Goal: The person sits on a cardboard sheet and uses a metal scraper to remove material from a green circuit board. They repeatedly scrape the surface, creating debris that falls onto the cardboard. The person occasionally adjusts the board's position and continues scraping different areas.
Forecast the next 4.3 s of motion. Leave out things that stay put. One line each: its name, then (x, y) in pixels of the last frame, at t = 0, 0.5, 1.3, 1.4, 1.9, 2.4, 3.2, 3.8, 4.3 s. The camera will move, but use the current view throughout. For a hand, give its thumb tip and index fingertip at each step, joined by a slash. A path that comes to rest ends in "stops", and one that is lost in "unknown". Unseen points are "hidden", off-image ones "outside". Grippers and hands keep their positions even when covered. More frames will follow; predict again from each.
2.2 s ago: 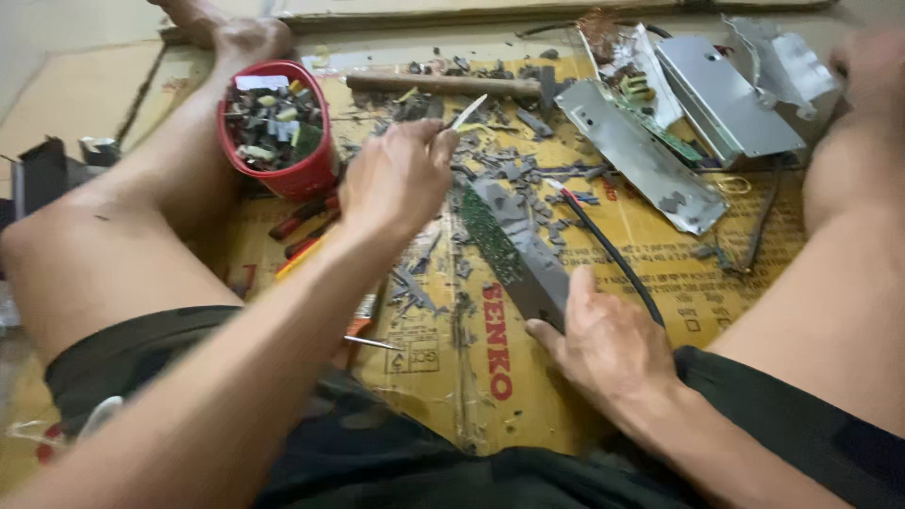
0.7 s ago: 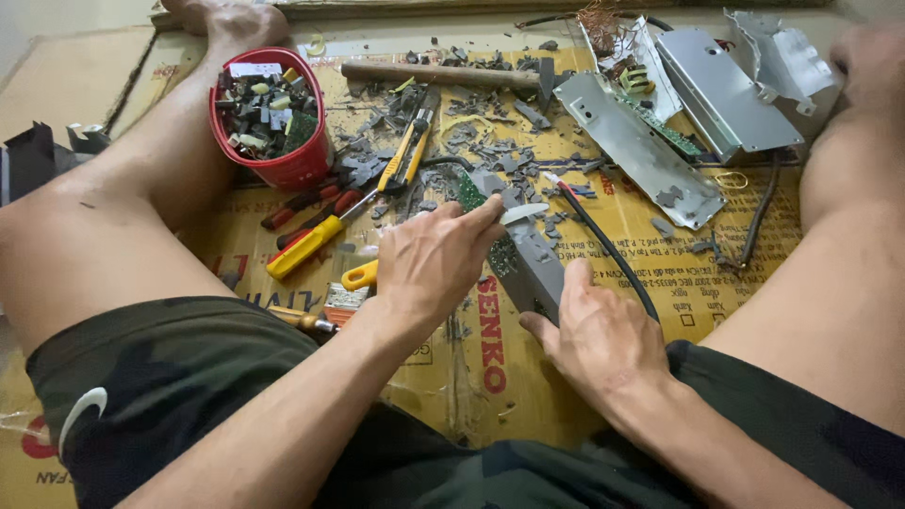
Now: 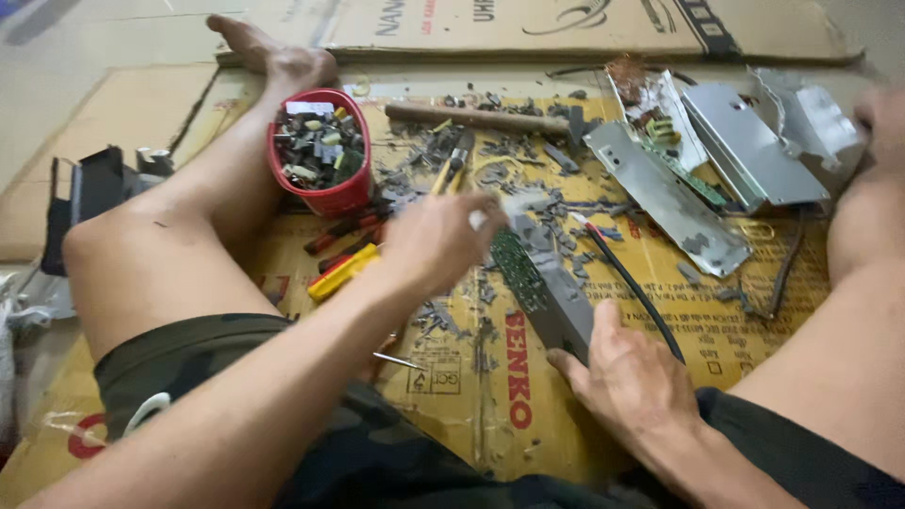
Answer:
yellow-handled knife: (441, 230) (471, 261) (474, 259) (475, 257) (471, 258) (443, 202) (444, 248) (457, 248) (477, 245)
left hand: (506, 213)/(505, 219) (527, 252)/(521, 242) (528, 254)/(521, 226) (527, 254)/(521, 226) (525, 238)/(525, 227) (463, 183)/(460, 178) (513, 238)/(507, 210) (524, 241)/(512, 224) (531, 231)/(514, 224)

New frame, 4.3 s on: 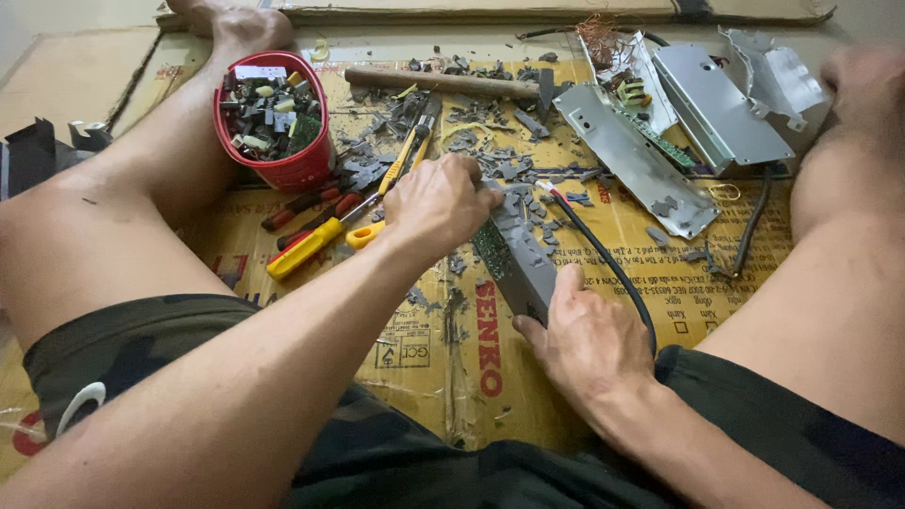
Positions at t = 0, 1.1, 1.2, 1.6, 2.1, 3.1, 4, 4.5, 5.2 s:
green circuit board in grey potting: (516, 257) (512, 249) (512, 248) (530, 230) (530, 232) (526, 262) (479, 281) stops
yellow-handled knife: (438, 211) (349, 199) (338, 212) (332, 257) (334, 243) stops
amber-handled metal screwdriver: (380, 341) (380, 341) (380, 341) (380, 341) (322, 342) (395, 288) (439, 301) (460, 308) (458, 312)
left hand: (493, 193)/(476, 188) (389, 194)/(367, 204) (372, 212)/(358, 192) (367, 282)/(347, 288) (355, 362)/(357, 345) (417, 267)/(427, 267) (463, 330)/(481, 312) (488, 327)/(492, 296) (467, 329)/(475, 339)
right hand: (521, 315)/(566, 295) (522, 297)/(577, 284) (523, 298)/(577, 274) (545, 276)/(596, 254) (541, 274)/(592, 260) (540, 251)/(554, 254) (500, 335)/(531, 266) (506, 339)/(533, 269) (502, 332)/(539, 277)

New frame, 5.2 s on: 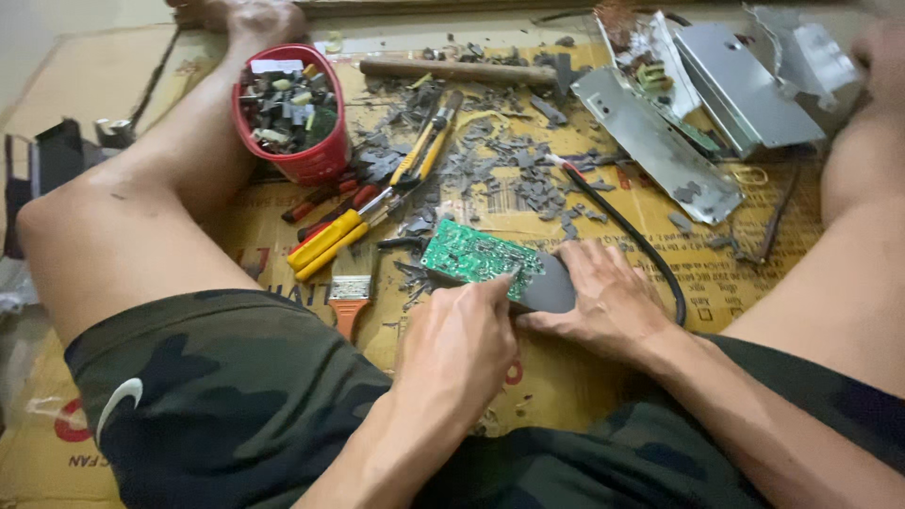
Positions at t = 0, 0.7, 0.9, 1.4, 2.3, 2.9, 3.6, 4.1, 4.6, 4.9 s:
left hand: (490, 317)/(498, 327) (495, 324)/(506, 315) (511, 305)/(526, 305) (522, 321)/(515, 336) (531, 309)/(542, 287) (523, 312)/(531, 300) (520, 291)/(526, 298) (531, 283)/(524, 296) (518, 285)/(528, 293) (509, 283)/(516, 301)
right hand: (524, 320)/(560, 265) (530, 319)/(556, 262) (535, 336)/(557, 262) (535, 335)/(566, 267) (554, 331)/(577, 272) (543, 276)/(562, 257) (549, 256)/(578, 274) (540, 271)/(562, 258) (534, 274)/(562, 267) (536, 266)/(554, 264)

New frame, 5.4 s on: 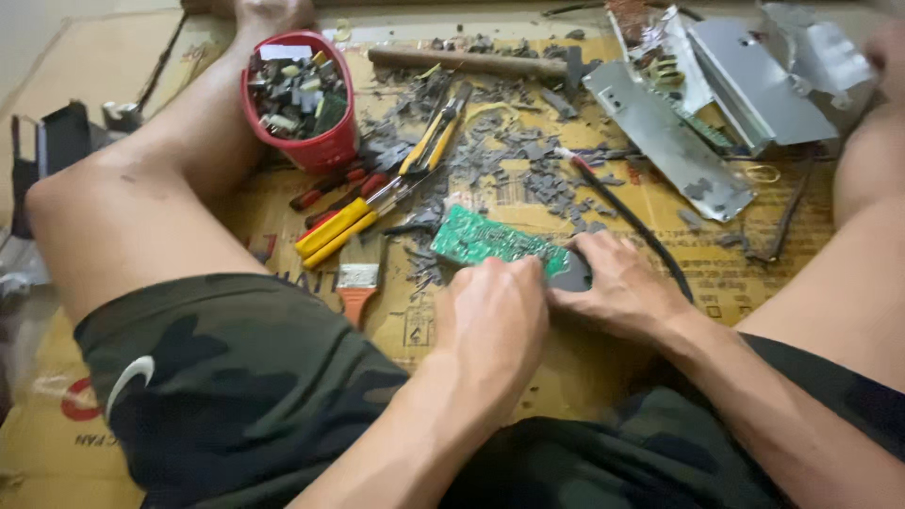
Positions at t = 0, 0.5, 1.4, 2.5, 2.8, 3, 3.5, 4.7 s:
green circuit board in grey potting: (511, 253) (515, 259) (514, 255) (511, 253) (509, 231) stops
amber-handled metal screwdriver: hidden hidden (339, 228) (425, 276) (429, 263) (422, 251) (431, 253) (416, 215)
left hand: (517, 278)/(524, 291) (461, 275)/(482, 276) (359, 232)/(374, 244) (439, 261)/(466, 265) (436, 258)/(449, 269) (433, 244)/(458, 245) (424, 242)/(442, 241) (433, 215)/(437, 223)
right hand: (545, 304)/(568, 257) (537, 313)/(573, 245) (538, 316)/(574, 245) (538, 315)/(574, 244) (525, 288)/(573, 230) (521, 280)/(574, 228) (519, 284)/(574, 228) (523, 291)/(573, 233)

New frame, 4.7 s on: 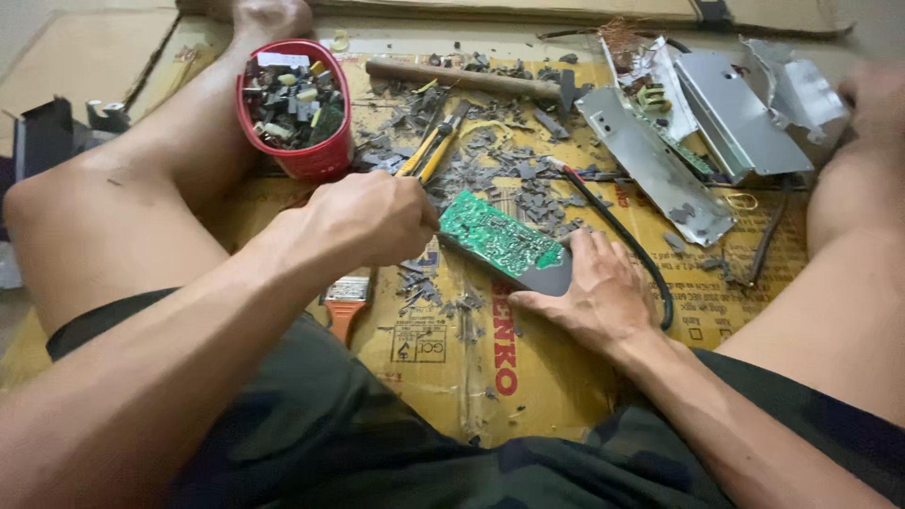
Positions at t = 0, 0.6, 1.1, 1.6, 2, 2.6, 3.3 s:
amber-handled metal screwdriver: (410, 226) (418, 225) (385, 229) (432, 267) (479, 287) (478, 277) hidden
left hand: (427, 228)/(431, 235) (432, 233)/(435, 244) (414, 223)/(403, 232) (442, 267)/(451, 279) (494, 283)/(504, 302) (494, 274)/(499, 286) (505, 264)/(496, 270)

